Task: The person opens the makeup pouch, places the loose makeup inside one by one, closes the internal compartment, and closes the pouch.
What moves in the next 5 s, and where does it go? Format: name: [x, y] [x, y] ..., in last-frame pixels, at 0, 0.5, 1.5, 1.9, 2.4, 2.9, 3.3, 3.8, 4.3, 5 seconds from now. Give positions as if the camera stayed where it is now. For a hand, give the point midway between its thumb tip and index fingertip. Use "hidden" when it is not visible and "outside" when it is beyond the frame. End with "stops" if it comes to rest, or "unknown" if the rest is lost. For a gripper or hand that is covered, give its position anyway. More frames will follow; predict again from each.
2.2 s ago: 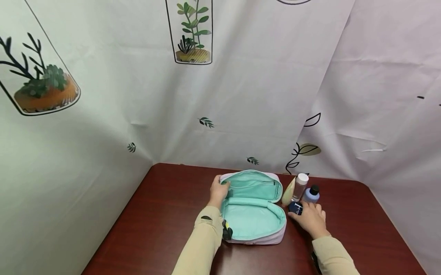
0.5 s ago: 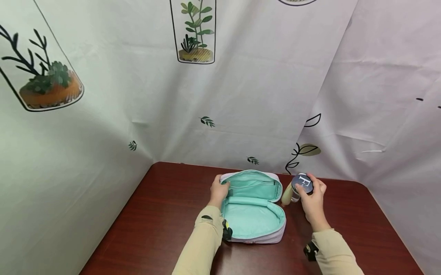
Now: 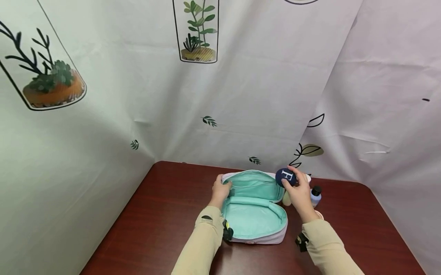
round navy compact: [286, 178] [260, 177] [247, 183] [246, 185] [243, 189] [244, 191] stops
small round cream blush compact: hidden [315, 217] [315, 217] [315, 217] [315, 217] [315, 217] [315, 217] [315, 216] [315, 216] [319, 205]
right hand: [285, 175] [260, 174] [244, 183] [244, 186] [243, 188] [247, 190] [257, 186] [310, 197] [316, 218] [319, 206]

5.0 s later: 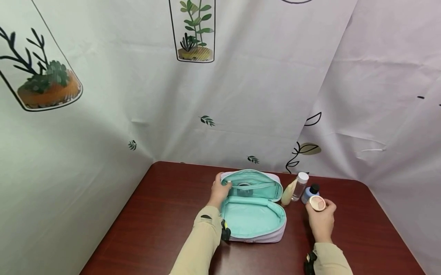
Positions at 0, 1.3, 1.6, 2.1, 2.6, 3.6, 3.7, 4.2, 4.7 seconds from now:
small round cream blush compact: [317, 203] [274, 170] [259, 177] [254, 183] [259, 187] [260, 192] stops
right hand: [317, 204] [276, 173] [260, 179] [253, 184] [261, 187] [262, 194] [261, 193] [282, 182] [294, 186]

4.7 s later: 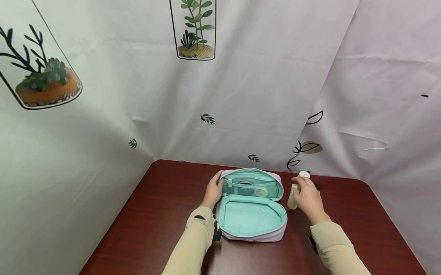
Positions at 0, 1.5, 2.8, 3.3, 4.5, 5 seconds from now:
pale yellow cosmetic tube: [294, 196] [269, 193] [243, 204] stops
right hand: [295, 185] [273, 181] [264, 203] [263, 208] [280, 195] [296, 176]

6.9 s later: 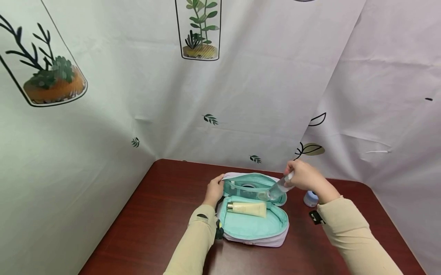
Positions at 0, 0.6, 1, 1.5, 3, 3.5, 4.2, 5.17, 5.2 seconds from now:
clear bottle with white cap: [281, 186] [249, 208] [245, 214] [245, 218] stops
blue bottle with black cap: [311, 199] [311, 199] [311, 199] [311, 199] [312, 196] [311, 201] [303, 198] [275, 203] [274, 203]
right hand: [285, 182] [255, 209] [253, 215] [250, 222] [311, 192] [310, 197] [300, 194] [274, 204] [273, 204]

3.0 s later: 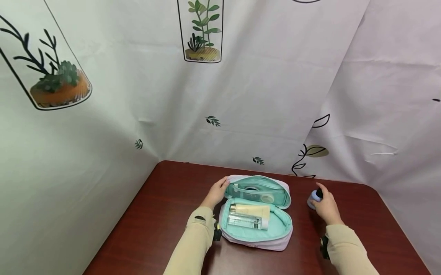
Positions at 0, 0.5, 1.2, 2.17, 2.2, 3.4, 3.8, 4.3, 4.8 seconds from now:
blue bottle with black cap: [315, 199] [314, 204] [306, 201] [278, 205] [276, 205] [237, 232] [240, 234] [255, 235] [255, 235]
left hand: [224, 180] [224, 180] [224, 180] [224, 181] [224, 181] [223, 182] [223, 182] [224, 182] [238, 176]
right hand: [315, 194] [314, 200] [304, 196] [277, 206] [276, 206] [241, 236] [245, 238] [283, 192] [288, 187]

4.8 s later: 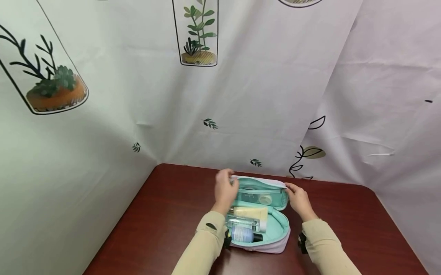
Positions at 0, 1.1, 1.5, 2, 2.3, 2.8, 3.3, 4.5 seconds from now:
left hand: [236, 178] [280, 198] [272, 199] [269, 200] [268, 200] [264, 200] [264, 200] [256, 199]

